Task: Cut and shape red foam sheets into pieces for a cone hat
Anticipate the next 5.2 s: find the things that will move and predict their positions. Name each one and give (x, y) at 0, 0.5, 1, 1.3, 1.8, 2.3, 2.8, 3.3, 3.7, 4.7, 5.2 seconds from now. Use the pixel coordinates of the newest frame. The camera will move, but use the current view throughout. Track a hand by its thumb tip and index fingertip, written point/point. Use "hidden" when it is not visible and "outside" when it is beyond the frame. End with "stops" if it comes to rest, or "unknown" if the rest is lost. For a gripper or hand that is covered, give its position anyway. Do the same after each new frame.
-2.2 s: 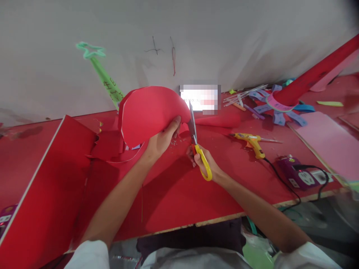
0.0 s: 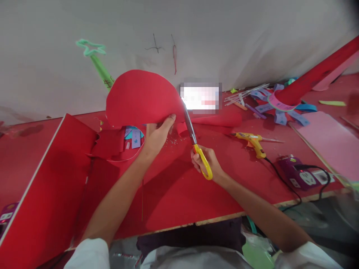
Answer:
red foam circle cutout: hidden (141, 83) (143, 67) (132, 65) (139, 69) (139, 73) (161, 90) (161, 91) (163, 94) (162, 95) (192, 126)
yellow-handled scissors: (195, 143) (195, 144) (193, 145) (193, 145) (192, 147) (192, 146) (200, 141) (200, 141) (200, 141) (204, 139) (209, 144)
right hand: (194, 154)/(196, 159) (191, 153)/(194, 159) (186, 157)/(194, 160) (190, 156)/(194, 161) (194, 158)/(188, 162) (196, 157)/(187, 161) (202, 151)/(190, 155) (202, 151)/(189, 154) (201, 151)/(192, 155) (202, 150)/(196, 154) (201, 146)/(199, 153)

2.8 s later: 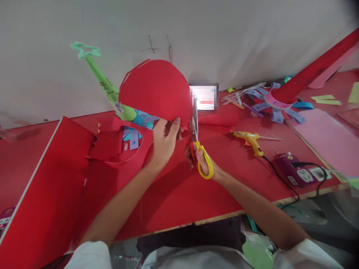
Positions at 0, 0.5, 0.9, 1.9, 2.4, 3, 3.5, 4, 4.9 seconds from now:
red foam circle cutout: (157, 91) (156, 92) (159, 95) (158, 96) (189, 127) (187, 128) (186, 129) (191, 126) (170, 115)
yellow-handled scissors: (197, 141) (197, 141) (197, 140) (201, 139) (206, 144) (215, 133) (217, 133) (218, 134) (213, 133)
left hand: (182, 116)/(177, 126) (181, 117)/(177, 128) (182, 119)/(179, 129) (182, 119)/(181, 133) (180, 124)/(183, 101) (174, 122)/(186, 109) (188, 125)/(182, 131) (186, 120)/(178, 133) (188, 123)/(180, 140)
right hand: (199, 151)/(188, 155) (199, 151)/(187, 154) (198, 151)/(190, 155) (199, 150)/(194, 154) (198, 145)/(196, 152) (193, 147)/(200, 151) (197, 141)/(203, 147) (197, 141)/(202, 143) (196, 141)/(200, 145)

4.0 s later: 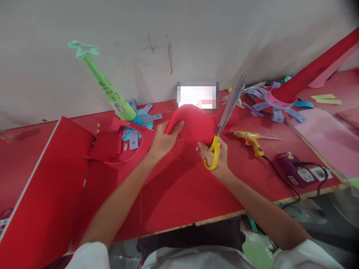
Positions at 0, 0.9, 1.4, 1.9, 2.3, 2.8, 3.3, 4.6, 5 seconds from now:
red foam circle cutout: (191, 126) (170, 115) (166, 112) (165, 106) (162, 105) (162, 104) (165, 113) (148, 111) hidden
yellow-handled scissors: (218, 134) (213, 132) (207, 134) (201, 136) (200, 137) (199, 137) (201, 137) (197, 145) (197, 143)
left hand: (186, 120)/(177, 133) (188, 123)/(180, 140) (181, 118)/(177, 136) (180, 123)/(170, 130) (175, 124)/(168, 128) (176, 125)/(168, 127) (184, 134)/(180, 131) (178, 117)/(172, 133) unknown
right hand: (197, 141)/(202, 143) (196, 141)/(200, 145) (203, 144)/(194, 148) (201, 144)/(190, 149) (201, 146)/(192, 151) (199, 146)/(195, 151) (200, 147)/(195, 151) (196, 158)/(187, 157) (196, 156)/(188, 156)

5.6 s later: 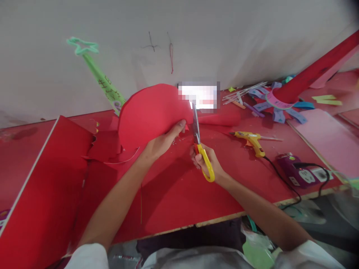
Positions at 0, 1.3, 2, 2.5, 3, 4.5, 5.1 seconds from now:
red foam circle cutout: hidden (148, 100) (160, 99) (163, 106) (151, 105) (154, 98) (153, 92)
right hand: (197, 155)/(194, 157) (193, 153)/(196, 157) (203, 152)/(191, 151) (201, 152)/(193, 152) (200, 152)/(192, 154) (198, 153)/(198, 156) (197, 154)/(199, 156)

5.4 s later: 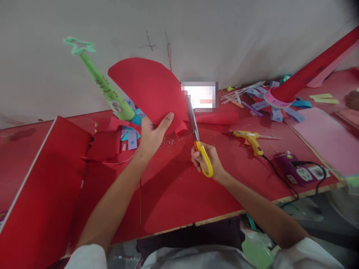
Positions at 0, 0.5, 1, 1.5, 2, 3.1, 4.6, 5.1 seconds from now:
red foam circle cutout: (150, 90) (148, 88) (164, 119) (175, 141) (184, 151) (176, 151) (180, 151) (181, 155)
yellow-handled scissors: (197, 140) (198, 139) (181, 148) (201, 159) stops
left hand: (173, 113)/(170, 109) (170, 112)/(163, 98) unknown
right hand: (194, 152)/(195, 156) (192, 149)/(195, 154) (191, 152)/(189, 146) (189, 146)/(191, 152) (181, 159)/(188, 160) (186, 156)/(191, 159) (198, 140)/(208, 148) (194, 143)/(192, 134)

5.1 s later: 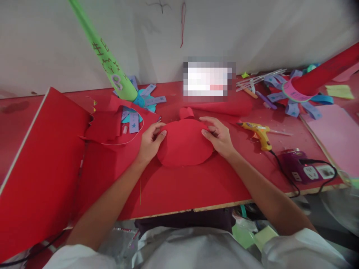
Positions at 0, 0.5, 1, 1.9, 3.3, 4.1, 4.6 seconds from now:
red foam circle cutout: (185, 143) (187, 133) (183, 148) (183, 131) stops
left hand: (167, 131)/(166, 126) (169, 134)/(163, 120) (169, 133)/(166, 125) (164, 128)/(154, 140) stops
right hand: (201, 131)/(199, 121) (206, 126)/(205, 119) (198, 137)/(199, 143) (202, 130)/(208, 140) stops

